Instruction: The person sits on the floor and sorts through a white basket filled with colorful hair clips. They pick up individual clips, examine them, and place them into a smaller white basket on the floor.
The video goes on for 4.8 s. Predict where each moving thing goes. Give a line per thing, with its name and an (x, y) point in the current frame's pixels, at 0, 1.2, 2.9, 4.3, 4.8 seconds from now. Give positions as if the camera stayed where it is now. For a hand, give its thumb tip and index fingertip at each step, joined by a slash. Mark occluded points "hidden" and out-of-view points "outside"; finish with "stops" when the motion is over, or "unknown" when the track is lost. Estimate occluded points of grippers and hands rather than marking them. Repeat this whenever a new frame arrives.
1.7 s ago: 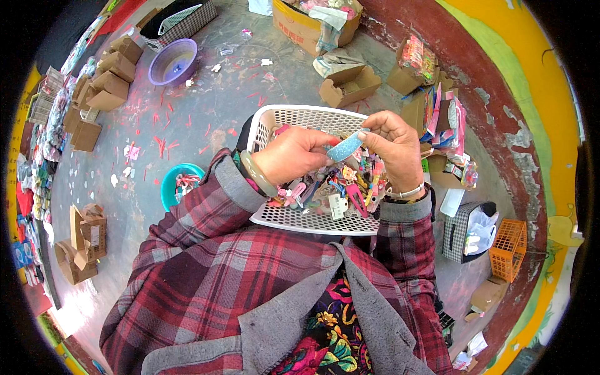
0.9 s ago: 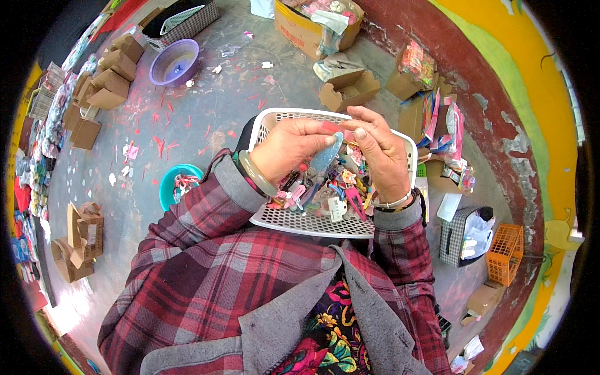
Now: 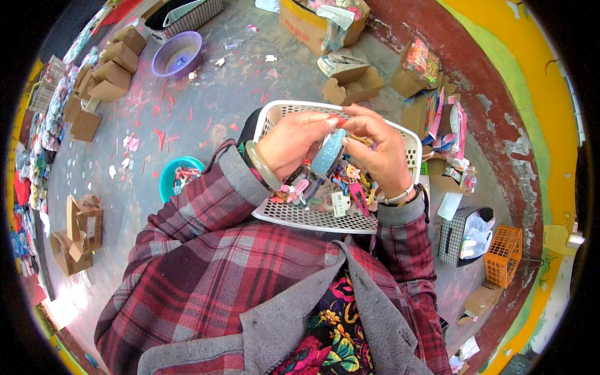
blue glitter hair clip in clear bag: (328, 153) (327, 149) (324, 128) (337, 141) (336, 140)
red peel-off strip: (338, 122) (339, 120) (326, 94) (350, 128) (349, 127)
left hand: (336, 120)/(348, 126) (331, 115)/(347, 121) (316, 97)/(335, 91) (336, 129)/(351, 127) (335, 127)/(349, 126)
right hand: (348, 141)/(347, 128) (351, 137)/(349, 129) (333, 147)/(329, 146) (366, 123)/(357, 131) (363, 124)/(360, 131)

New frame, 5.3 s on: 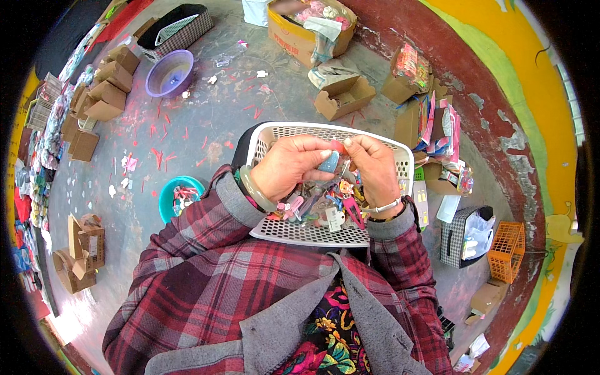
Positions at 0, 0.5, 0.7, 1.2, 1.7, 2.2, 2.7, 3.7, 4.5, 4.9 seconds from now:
blue glitter hair clip in clear bag: (329, 161) (328, 161) (328, 163) (331, 162) (333, 162) (329, 157) (319, 152) (318, 153) (322, 153) (325, 157)
red peel-off strip: (338, 147) (333, 144) hidden hidden hidden (362, 144) (432, 144) hidden hidden hidden
left hand: (325, 150)/(339, 147) (324, 151)/(336, 146) (326, 156)/(337, 148) (331, 164)/(341, 149) (331, 160)/(339, 151) (324, 149)/(335, 147) (311, 143)/(324, 141) (311, 143)/(324, 141) (315, 143)/(328, 144) (320, 146)/(331, 144)
right hand: (349, 141)/(342, 149) (340, 153)/(340, 145) (340, 154)/(339, 147) (340, 157)/(343, 155) (347, 155)/(351, 150) (375, 140)/(373, 137) (450, 144)/(447, 140) (400, 216)/(411, 202) (433, 194)/(431, 191) (344, 169)/(345, 152)

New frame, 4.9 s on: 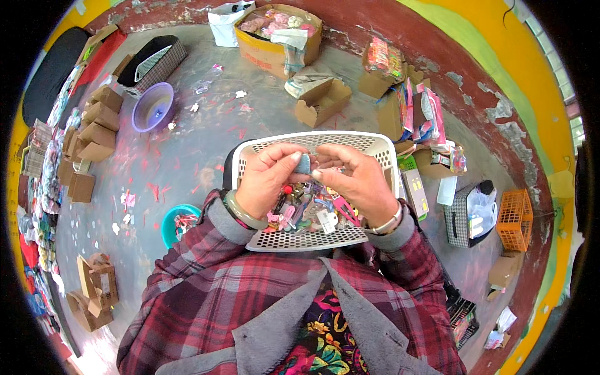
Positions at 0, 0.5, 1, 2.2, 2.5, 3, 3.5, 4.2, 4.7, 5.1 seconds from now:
blue glitter hair clip in clear bag: (302, 164) (301, 166) (308, 168) (305, 173) (305, 176) (299, 167) (306, 172) (306, 172) (302, 171) (313, 171)
right hand: (320, 172)/(320, 156) (315, 166)/(311, 160) (319, 165)/(317, 163) (321, 171)/(311, 165) (321, 172)/(311, 167) (331, 172)/(323, 173) (317, 167)/(315, 161) (324, 170)/(321, 168) (327, 159)/(323, 155) (325, 163)/(324, 164)

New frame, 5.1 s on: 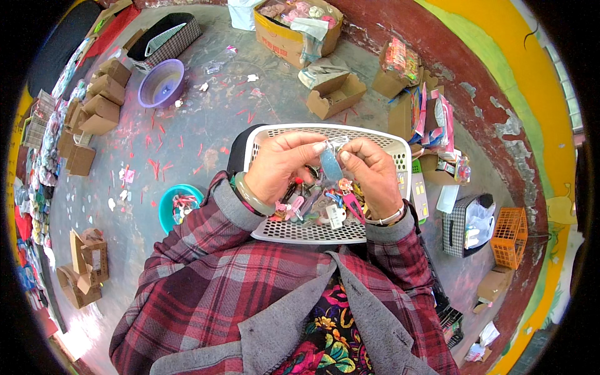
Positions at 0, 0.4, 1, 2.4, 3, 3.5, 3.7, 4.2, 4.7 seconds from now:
blue glitter hair clip in clear bag: (330, 163) (325, 172) (332, 162) (320, 164) (348, 158) (434, 174) (409, 193) (387, 176) hidden
large white basket of hair clips: (326, 185) (326, 185) (326, 185) (326, 185) (326, 185) (330, 182) (306, 181) (287, 177) (309, 179)
left hand: (317, 146)/(327, 140) (318, 149)/(323, 152) (311, 138)/(320, 151) (303, 134)/(315, 148) (321, 152)/(326, 167) (266, 243)/(257, 234) (236, 246)/(230, 243) (227, 243)/(238, 235) (244, 232)/(257, 226)
right hand: (343, 156)/(342, 157) (334, 164)/(333, 166) (343, 152)/(339, 150) (341, 169)/(336, 165) (370, 169)/(366, 161) (441, 187)/(440, 185) (419, 190)/(418, 191) (394, 181)/(392, 178) (424, 218)/(422, 214)

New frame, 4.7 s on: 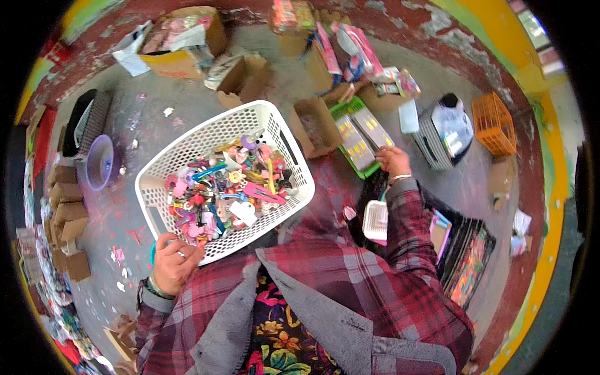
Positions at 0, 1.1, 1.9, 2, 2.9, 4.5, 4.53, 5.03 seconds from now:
clear plastic bag with red strip: hidden (394, 217) (394, 215) (394, 215) (395, 212) (417, 147) (406, 133) (150, 177)
left hand: (196, 260)/(201, 251) (236, 237)/(242, 231) (238, 237)/(244, 230) (238, 236)/(244, 230) (237, 233)/(244, 228) (236, 228)/(242, 223) (232, 222)/(239, 216) (151, 178)/(163, 158)
right hand: (383, 150)/(381, 147) (373, 214)/(383, 216) (382, 216)/(383, 218) (382, 216)/(384, 217) (389, 213)/(388, 215) (422, 156)/(421, 149) (416, 149)/(414, 141) (214, 192)/(191, 187)

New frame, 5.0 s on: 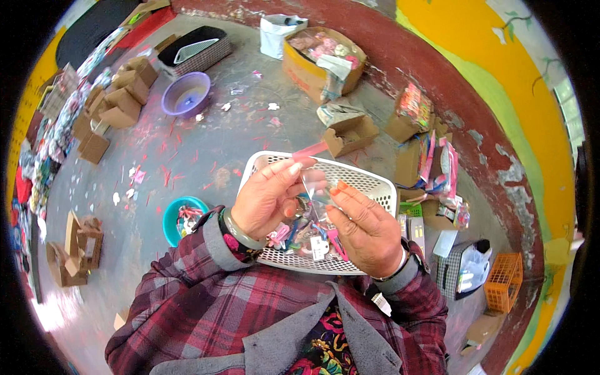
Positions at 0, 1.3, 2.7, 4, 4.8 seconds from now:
clear plastic bag with red strip: (314, 175) (320, 196) (325, 196) (330, 200) (325, 200)
left hand: (295, 169)/(313, 163) (312, 191)/(321, 186) (321, 213)/(326, 181) (319, 212)/(330, 182) (319, 206)/(325, 190)
right hand: (343, 223)/(336, 208) (330, 191)/(327, 190) (328, 191)/(331, 192) (329, 196)/(332, 201) (330, 194)/(337, 194)

